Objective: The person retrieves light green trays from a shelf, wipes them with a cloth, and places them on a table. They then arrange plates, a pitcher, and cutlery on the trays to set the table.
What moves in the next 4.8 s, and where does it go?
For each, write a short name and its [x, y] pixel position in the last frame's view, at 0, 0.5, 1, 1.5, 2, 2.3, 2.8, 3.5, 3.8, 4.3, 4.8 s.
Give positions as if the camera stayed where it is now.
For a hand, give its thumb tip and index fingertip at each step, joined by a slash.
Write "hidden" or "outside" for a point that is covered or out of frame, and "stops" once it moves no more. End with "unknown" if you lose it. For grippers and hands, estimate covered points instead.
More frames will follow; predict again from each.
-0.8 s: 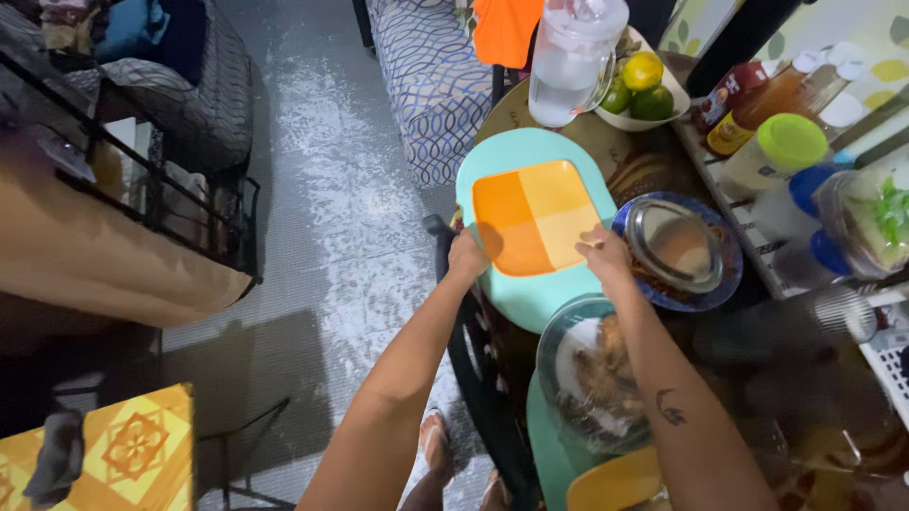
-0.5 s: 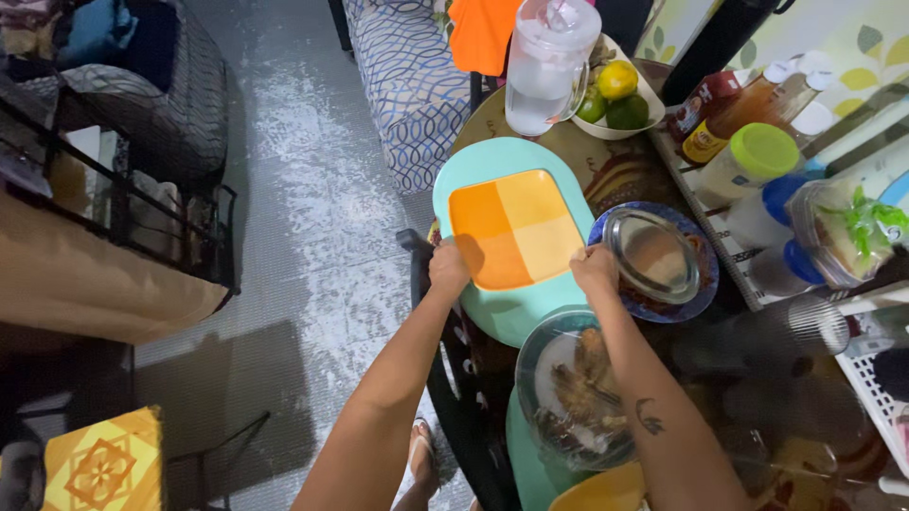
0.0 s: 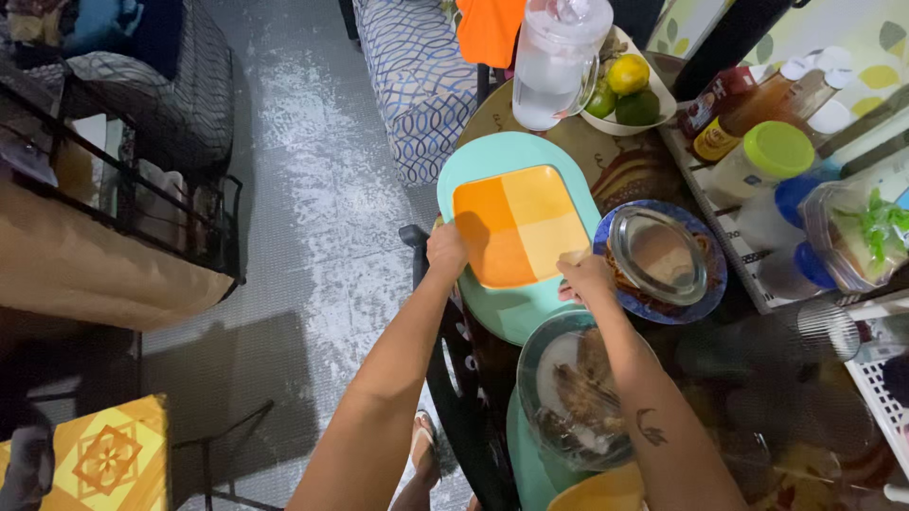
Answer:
light green oval tray: [520, 237] [521, 225] [513, 220] [503, 211] [475, 192] [433, 196] [406, 228] [356, 363] [363, 365] [369, 323] [355, 421]
square orange checkered plate: [521, 226] [520, 214] [520, 210] [519, 211] [520, 211] [523, 214] [528, 216] [538, 224] [535, 192] stops
left hand: [463, 235]/[455, 238] [470, 225]/[447, 221] [455, 223]/[446, 218] [444, 219]/[441, 208] [400, 201]/[401, 191] [358, 200]/[358, 188] [334, 239]/[330, 225] [255, 376]/[253, 358] [269, 370]/[268, 351] [292, 356]/[294, 339] [267, 443]/[276, 427]
right hand: [560, 266]/[566, 282] [536, 261]/[536, 263] [544, 256]/[542, 252] [547, 260]/[543, 257] [546, 260]/[545, 256] [546, 261]/[547, 257] [546, 260]/[548, 255] [551, 264]/[549, 260] [535, 285]/[537, 279] [487, 342]/[497, 328] [490, 445]/[500, 411]

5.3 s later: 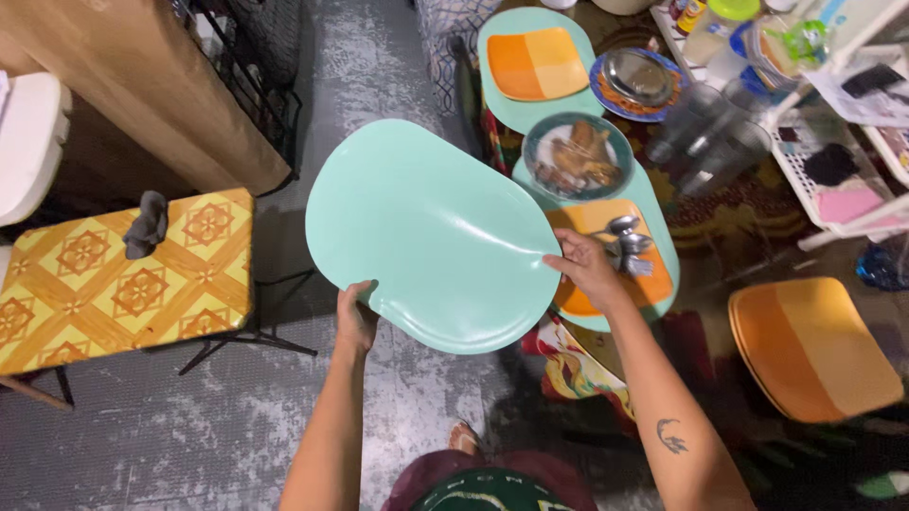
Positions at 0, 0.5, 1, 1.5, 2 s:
light green oval tray: [433, 236] [542, 266] [683, 335] [738, 337] [757, 317]
left hand: [366, 285]/[364, 271] [473, 316]/[469, 303] [614, 378]/[602, 354] [684, 385]/[683, 368] [719, 378]/[720, 361]
right hand: [545, 260]/[544, 235] [681, 301]/[671, 275] [831, 373]/[817, 341] [882, 389]/[876, 368] outside/[891, 360]

